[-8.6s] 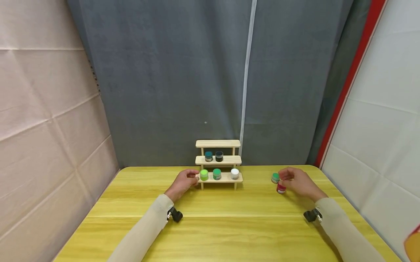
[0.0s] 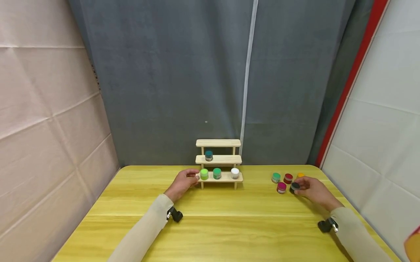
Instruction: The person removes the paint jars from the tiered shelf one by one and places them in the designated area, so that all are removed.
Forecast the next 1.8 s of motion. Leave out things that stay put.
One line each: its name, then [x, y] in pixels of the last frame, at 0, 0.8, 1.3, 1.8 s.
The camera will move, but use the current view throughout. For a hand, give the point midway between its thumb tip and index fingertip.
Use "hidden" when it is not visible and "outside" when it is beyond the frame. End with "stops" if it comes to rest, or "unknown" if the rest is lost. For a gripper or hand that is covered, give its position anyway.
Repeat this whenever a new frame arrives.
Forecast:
right hand: [296, 189] [297, 184] [287, 176] [272, 169]

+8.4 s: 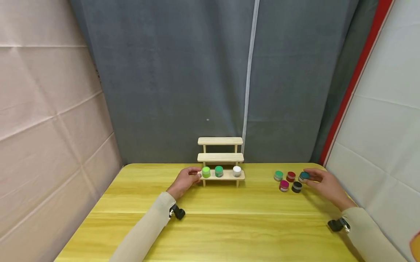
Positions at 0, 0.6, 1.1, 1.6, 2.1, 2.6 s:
dark teal paint jar: [304, 177] [313, 184] [312, 187] stops
right hand: [304, 176] [313, 184] [312, 187] [313, 184] [310, 175] [295, 164]

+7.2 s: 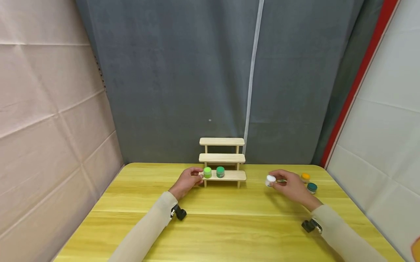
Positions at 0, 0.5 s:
white paint jar: [270, 180] [280, 185]
right hand: [271, 181] [281, 185]

